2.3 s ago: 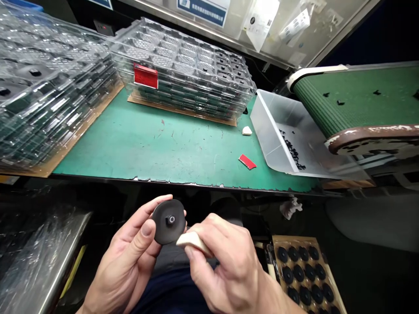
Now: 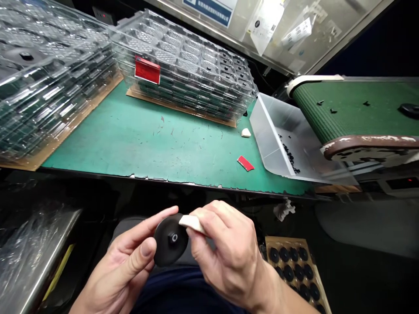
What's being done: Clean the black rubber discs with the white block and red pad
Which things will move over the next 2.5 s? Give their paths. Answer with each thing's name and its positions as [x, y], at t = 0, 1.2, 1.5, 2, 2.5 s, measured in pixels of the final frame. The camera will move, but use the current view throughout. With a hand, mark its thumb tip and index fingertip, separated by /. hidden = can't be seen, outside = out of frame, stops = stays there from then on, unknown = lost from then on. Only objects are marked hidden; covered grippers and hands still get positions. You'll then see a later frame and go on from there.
black rubber disc: [171, 240] [162, 247] [157, 246] [155, 269] [158, 247]
white wedge-shaped block: [193, 224] [183, 228] [169, 230] [145, 250] [176, 198]
left hand: [157, 228]/[170, 209] [158, 220]/[174, 232] [149, 223]/[169, 221] [150, 226]/[170, 243] [136, 256]/[171, 204]
right hand: [192, 232]/[186, 230] [184, 236]/[179, 237] [167, 247]/[164, 242] [155, 259]/[149, 238] [180, 204]/[170, 192]

